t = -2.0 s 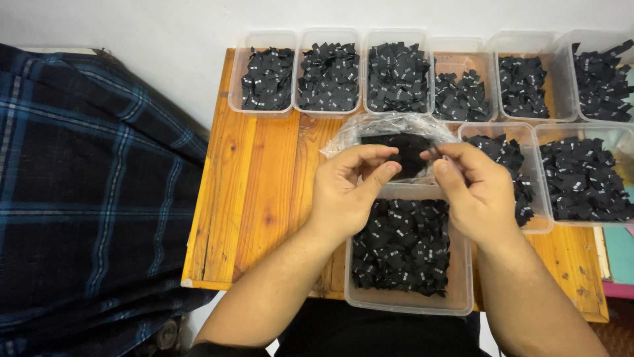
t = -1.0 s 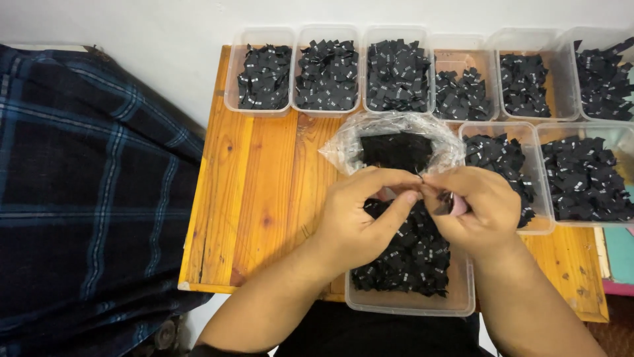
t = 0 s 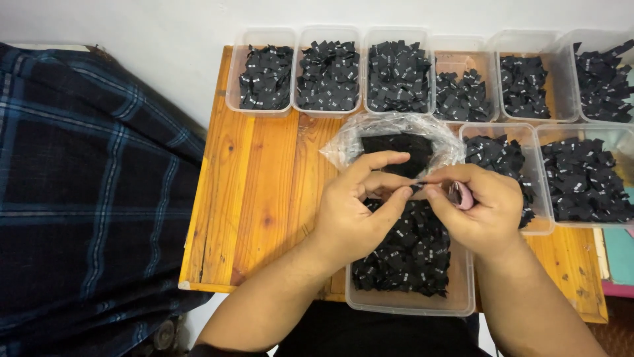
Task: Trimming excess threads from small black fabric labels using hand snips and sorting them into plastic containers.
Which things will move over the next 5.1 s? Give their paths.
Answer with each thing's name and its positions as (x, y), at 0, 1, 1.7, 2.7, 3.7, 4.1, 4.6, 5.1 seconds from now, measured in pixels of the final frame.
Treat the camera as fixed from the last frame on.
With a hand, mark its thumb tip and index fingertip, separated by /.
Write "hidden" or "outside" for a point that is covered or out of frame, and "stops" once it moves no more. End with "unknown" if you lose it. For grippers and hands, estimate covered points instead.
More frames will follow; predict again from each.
pink-handled thread snips: (460, 194) (443, 183) (439, 185) (440, 187) (446, 181) stops
small black fabric label: (416, 186) (401, 169) (405, 174) stops
left hand: (408, 192)/(408, 159) (395, 177)/(398, 163) (402, 184)/(404, 170) (402, 186)/(406, 173) (398, 181)/(403, 170) (397, 180)/(400, 173) (403, 183)/(408, 174) (403, 183)/(408, 169)
right hand: (429, 183)/(433, 179) (424, 187)/(435, 161) (420, 187)/(434, 169) (418, 190)/(431, 171) (432, 186)/(434, 167) (425, 186)/(434, 167) stops

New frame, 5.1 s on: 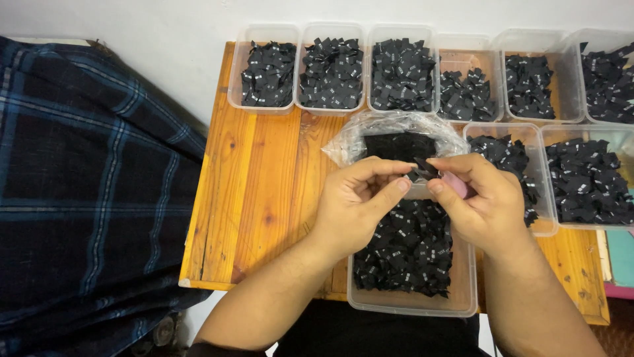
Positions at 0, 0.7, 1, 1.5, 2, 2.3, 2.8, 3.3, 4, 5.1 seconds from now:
pink-handled thread snips: (448, 179) (442, 185) (443, 185) (442, 186) (443, 187) (445, 186) (444, 188) (444, 188) (431, 205) (460, 189)
small black fabric label: (413, 175) (406, 173) (409, 174) (410, 175) (410, 176) (410, 175) (410, 176) (411, 177) (403, 188) (419, 184)
right hand: (434, 182)/(437, 162) (429, 187)/(428, 173) (428, 186)/(426, 173) (427, 187)/(427, 174) (428, 188)/(428, 175) (432, 186)/(431, 174) (429, 189)/(428, 175) (433, 186)/(432, 173) (422, 199)/(415, 167) (428, 186)/(434, 179)

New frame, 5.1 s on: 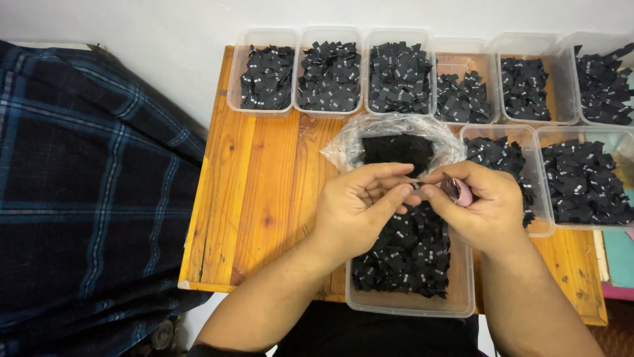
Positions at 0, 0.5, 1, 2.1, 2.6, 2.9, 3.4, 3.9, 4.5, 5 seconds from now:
pink-handled thread snips: (457, 190) (446, 203) (460, 191) (526, 196) outside outside (624, 210) (480, 209) (452, 178) (450, 169)
small black fabric label: (416, 185) (412, 184) (414, 183) (474, 181) outside hidden hidden hidden hidden hidden
small black fabric label: hidden hidden hidden hidden hidden (443, 222) (432, 204) (431, 204) (418, 183) (415, 178)
left hand: (408, 190)/(414, 169) (401, 184)/(406, 176) (408, 191)/(412, 174) (404, 251)/(410, 259) (407, 241)/(430, 240) (437, 223)/(447, 213) (427, 214)/(436, 196) (425, 209)/(430, 191) (416, 189)/(416, 185) (412, 181)/(412, 179)
right hand: (425, 187)/(431, 181) (436, 187)/(424, 184) (428, 191)/(430, 180) (494, 183)/(499, 182) outside (622, 203)/(621, 204) (578, 195)/(588, 174) (447, 211)/(445, 203) (429, 184)/(425, 183) (419, 177)/(420, 175)

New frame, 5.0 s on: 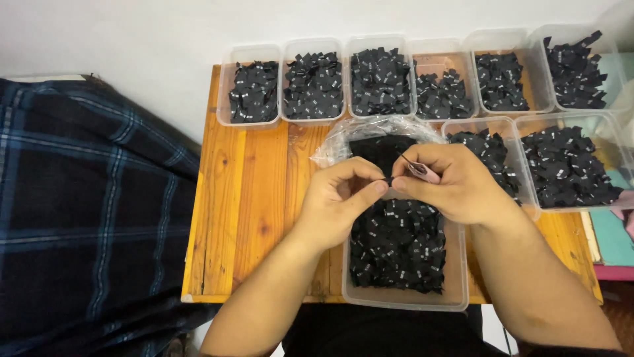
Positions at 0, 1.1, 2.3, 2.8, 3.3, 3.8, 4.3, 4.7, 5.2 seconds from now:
pink-handled thread snips: (421, 171) (445, 156) (425, 165) (414, 170) stops
small black fabric label: (389, 181) (409, 161) (392, 153) stops
left hand: (386, 185)/(386, 183) (405, 161)/(404, 159) (390, 157)/(384, 149) (389, 157)/(381, 146) stops
right hand: (393, 180)/(394, 178) (413, 162)/(416, 157) (426, 167)/(407, 166) (414, 171)/(405, 175) stops

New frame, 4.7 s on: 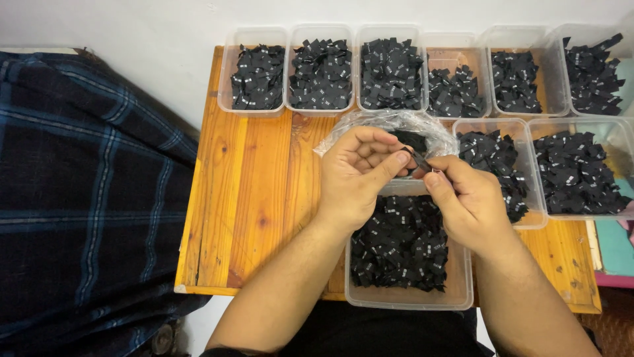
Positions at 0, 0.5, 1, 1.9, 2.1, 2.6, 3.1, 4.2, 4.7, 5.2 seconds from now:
pink-handled thread snips: (431, 170) (431, 170) (432, 170) (433, 171) (435, 171) (448, 172) (447, 172) (465, 177) (454, 170) (434, 170)
small black fabric label: (408, 152) (410, 153) (410, 153) (413, 157) (414, 157) (416, 155) (413, 149) (429, 170) (417, 155) (414, 153)
left hand: (403, 155)/(393, 140) (405, 156)/(393, 142) (406, 157)/(394, 141) (411, 161)/(399, 142) (410, 159)/(404, 142) (411, 157)/(410, 146) (404, 154)/(412, 140) (421, 170)/(426, 161) (404, 150)/(407, 143) (411, 154)/(411, 143)
right hand: (429, 168)/(416, 174) (430, 169)/(417, 176) (430, 169)/(418, 175) (432, 170)/(419, 177) (436, 169)/(422, 175) (430, 173)/(430, 155) (427, 172)/(429, 160) (434, 168)/(438, 164) (442, 171)/(428, 162) (429, 172)/(420, 166)

